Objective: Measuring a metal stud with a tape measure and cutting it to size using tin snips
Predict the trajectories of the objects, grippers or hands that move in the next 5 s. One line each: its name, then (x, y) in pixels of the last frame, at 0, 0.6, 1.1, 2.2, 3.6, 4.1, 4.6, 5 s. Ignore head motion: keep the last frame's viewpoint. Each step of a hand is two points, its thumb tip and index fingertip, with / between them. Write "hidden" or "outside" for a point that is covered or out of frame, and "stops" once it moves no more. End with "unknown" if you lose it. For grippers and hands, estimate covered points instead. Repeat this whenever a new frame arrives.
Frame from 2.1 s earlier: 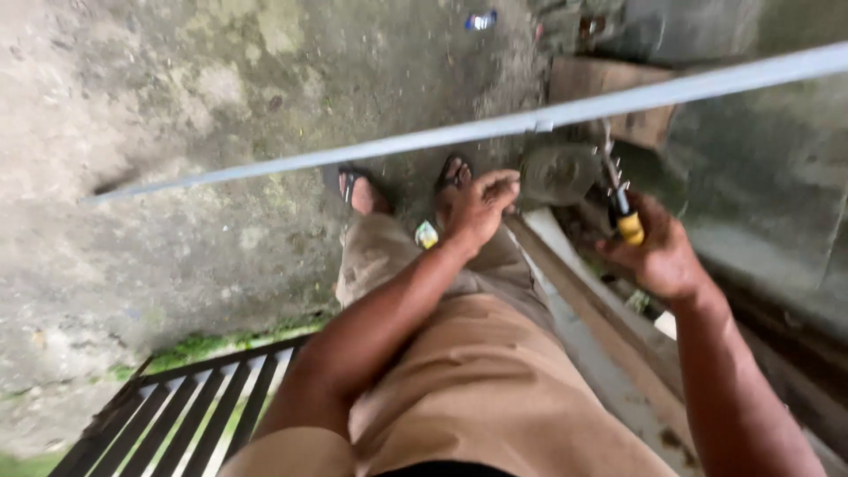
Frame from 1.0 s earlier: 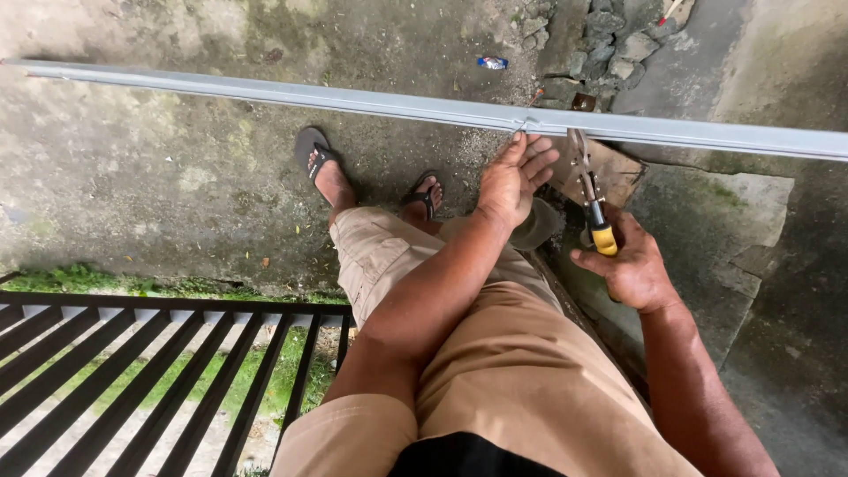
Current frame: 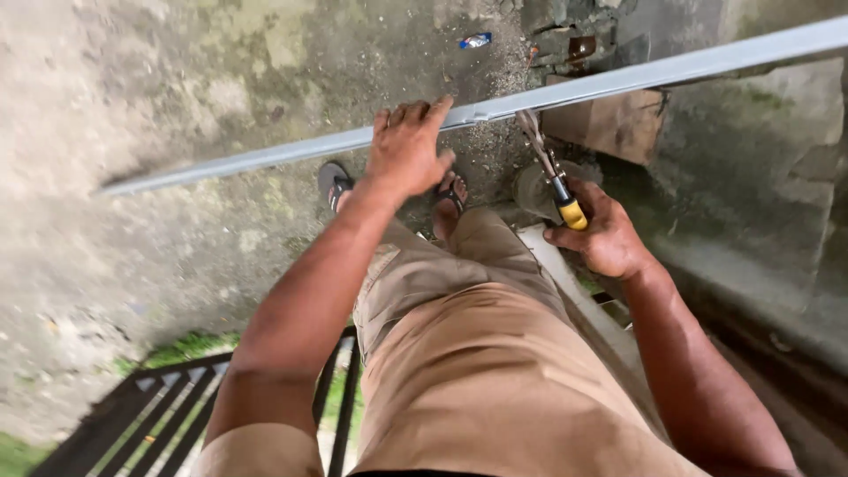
long grey metal stud: (477, 113) (455, 117) (457, 114) (459, 115) (452, 103) stops
tin snips with yellow and black handles: (555, 179) (449, 213) (427, 189) (451, 176) (510, 183) (518, 172) (466, 236) (480, 244)
left hand: (450, 157)/(446, 104) (433, 131)/(449, 110) (432, 129)/(449, 109) (431, 133)/(447, 109) (423, 113)/(435, 111) (421, 116)/(436, 112) (426, 109)/(429, 113) (428, 114)/(437, 114)
right hand: (539, 235)/(554, 187) (414, 247)/(448, 214) (393, 213)/(443, 185) (441, 196)/(463, 178) (513, 229)/(546, 163) (534, 223)/(556, 151) (471, 265)/(472, 229) (460, 284)/(487, 244)

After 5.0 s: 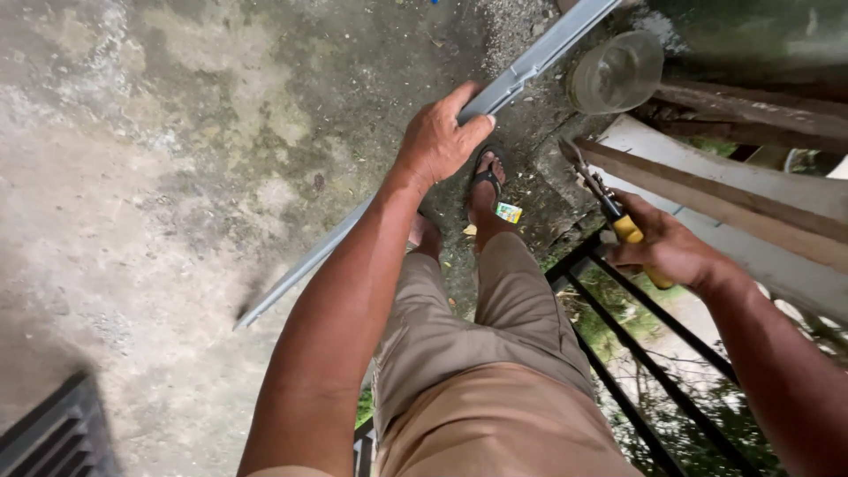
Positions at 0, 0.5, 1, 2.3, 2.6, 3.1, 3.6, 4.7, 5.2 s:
long grey metal stud: (498, 90) (505, 74) (508, 69) (502, 70) (504, 74) (506, 73) (503, 71) (499, 89) (501, 84)
tin snips with yellow and black handles: (606, 201) (676, 133) (687, 48) (665, 57) (666, 53) (664, 57) (659, 47) (651, 50) (656, 35)
left hand: (487, 116)/(490, 106) (512, 87)/(495, 96) (519, 80)/(498, 83) (517, 76)/(499, 78) (521, 77)/(503, 79) (522, 76)/(502, 85) (521, 76)/(504, 82) outside/(673, 11) (725, 45)/(742, 37)
right hand: (611, 256)/(612, 196) (712, 201)/(673, 147) (753, 99)/(698, 43) (721, 113)/(674, 34) (723, 112)/(676, 29) (718, 116)/(675, 46) (724, 104)/(682, 45) (759, 107)/(734, 70) (768, 88)/(759, 81)

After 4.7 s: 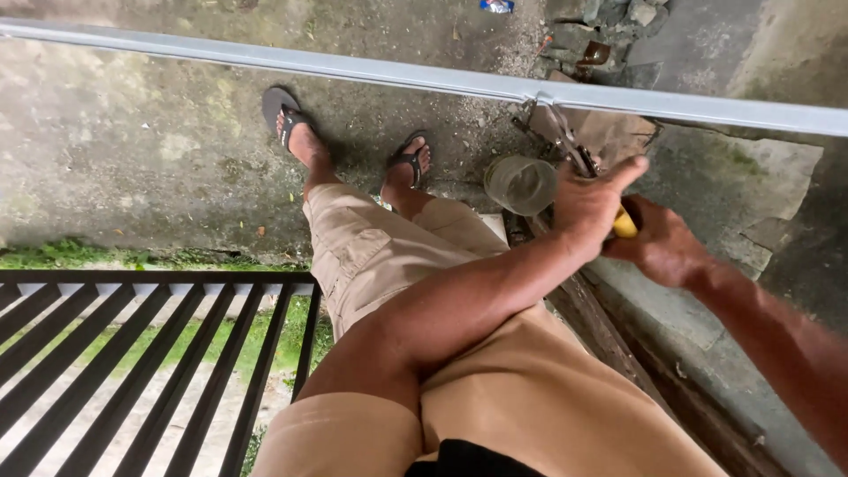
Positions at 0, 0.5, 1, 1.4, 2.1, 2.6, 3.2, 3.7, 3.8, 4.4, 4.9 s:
long grey metal stud: (490, 86) (490, 88) (495, 78) (496, 74) (492, 73) (492, 72) (492, 78) (494, 68) (495, 69) (499, 73) (505, 65)
tin snips with yellow and black handles: (584, 164) (589, 162) (595, 158) (603, 198) (587, 186) (583, 164) (588, 160) (562, 197) (552, 197) (496, 220) (519, 220)
left hand: (639, 163)/(610, 156) (606, 207)/(616, 210) (495, 121)/(475, 68) (477, 83)/(478, 67) (479, 84)/(482, 65) (479, 85)/(486, 63) (481, 85)/(483, 73) (487, 75)/(487, 66) (484, 80)/(488, 66) (505, 86)/(491, 79) (506, 81)/(508, 55)
right hand: (599, 250)/(603, 220) (608, 245)/(607, 238) (604, 226)/(609, 204) (611, 269)/(615, 262) (602, 256)/(602, 258) (596, 231)/(596, 224) (597, 208)/(620, 193) (567, 255)/(581, 204) (551, 260)/(567, 210) (443, 262)/(455, 252) (463, 239)/(463, 240)

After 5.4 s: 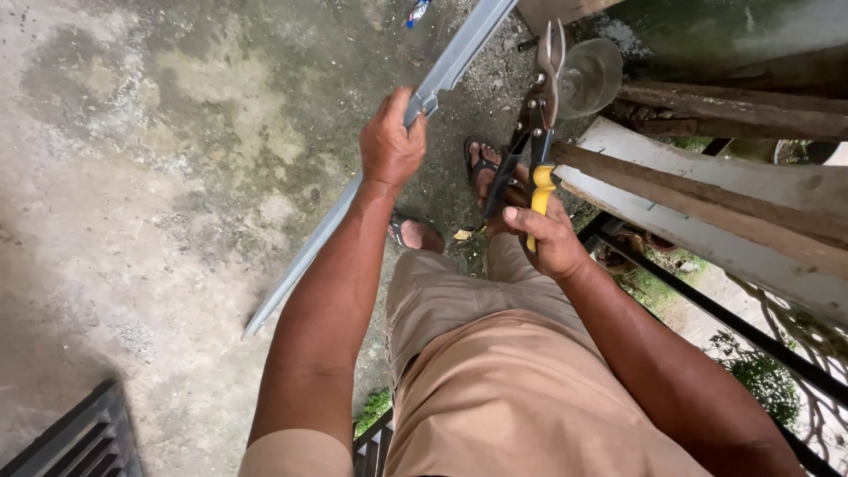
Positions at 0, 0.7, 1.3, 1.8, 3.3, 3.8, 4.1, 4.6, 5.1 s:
long grey metal stud: (421, 101) (418, 93) (421, 88) (436, 100) (418, 110) (418, 110) (419, 110) (435, 113) (435, 123)
tin snips with yellow and black handles: (534, 135) (478, 162) (497, 170) (491, 195) (479, 160) (479, 151) (481, 148) (520, 204) (462, 237)
left hand: (418, 111)/(416, 96) (418, 102)/(416, 99) (428, 94)/(417, 99) (439, 108)/(429, 73) (423, 135)/(436, 119) (421, 140)/(436, 119) (419, 132)/(433, 107) (434, 128)/(428, 91) (443, 135)/(433, 91)
right hand: (511, 214)/(505, 167) (478, 229)/(475, 193) (489, 240)/(494, 215) (478, 261)/(489, 248) (491, 224)/(524, 149) (505, 211)/(518, 126) (514, 198)/(520, 129) (545, 232)/(540, 210) (422, 301)/(439, 266)

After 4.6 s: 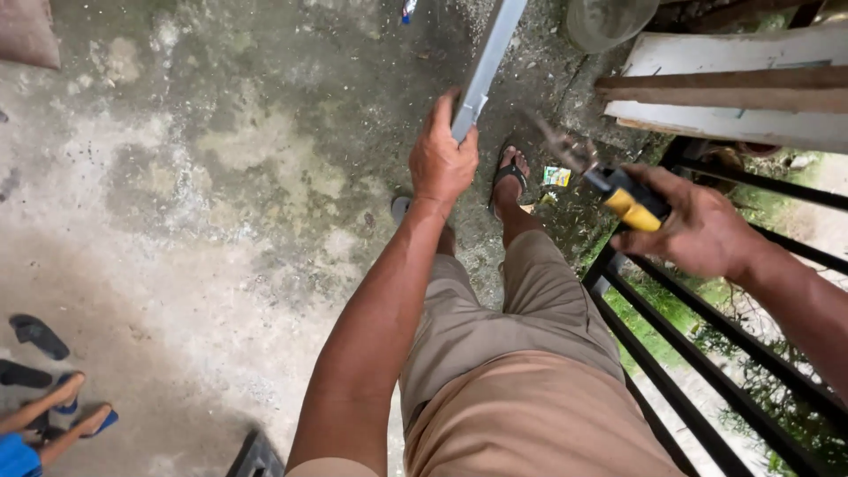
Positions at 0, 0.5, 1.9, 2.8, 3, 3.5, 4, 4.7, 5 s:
long grey metal stud: (469, 111) (475, 123) (447, 115) (445, 114) (446, 114) (445, 115) (501, 124) (493, 125) (494, 126)
tin snips with yellow and black handles: (596, 176) (540, 231) (517, 156) (520, 155) (525, 151) (526, 145) (616, 162) (563, 186) (565, 186)
left hand: (473, 126)/(456, 91) (489, 134)/(463, 91) (456, 133)/(466, 108) (454, 134)/(463, 98) (454, 133)/(463, 96) (450, 132)/(460, 95) (493, 142)/(479, 96) stops
right hand: (638, 198)/(622, 175) (519, 310)/(524, 267) (531, 209)/(530, 134) (541, 212)/(536, 141) (542, 212)/(536, 141) (551, 197)/(553, 139) (682, 243)/(673, 159) (582, 258)/(578, 184) (579, 256)/(576, 182)

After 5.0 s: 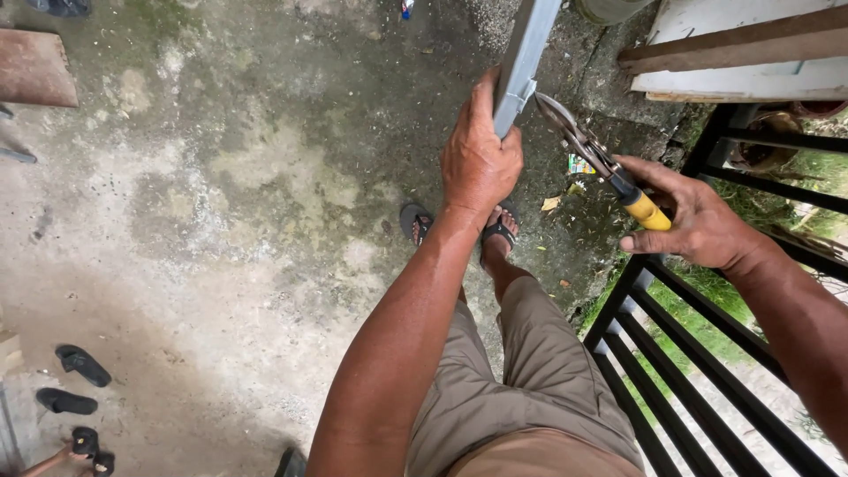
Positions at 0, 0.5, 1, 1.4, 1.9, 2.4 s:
tin snips with yellow and black handles: (603, 164) (597, 164) (599, 155) (642, 147) (684, 145) (609, 198)
left hand: (513, 128)/(490, 69) (515, 130)/(492, 70) (515, 129)/(492, 70) (514, 122)/(490, 64) (534, 118)/(492, 74) (534, 120)/(488, 72)
right hand: (628, 245)/(617, 158) (619, 242)/(611, 153) (629, 233)/(621, 138) (719, 145)/(696, 134) (727, 169)/(715, 148) (639, 294)/(588, 239)

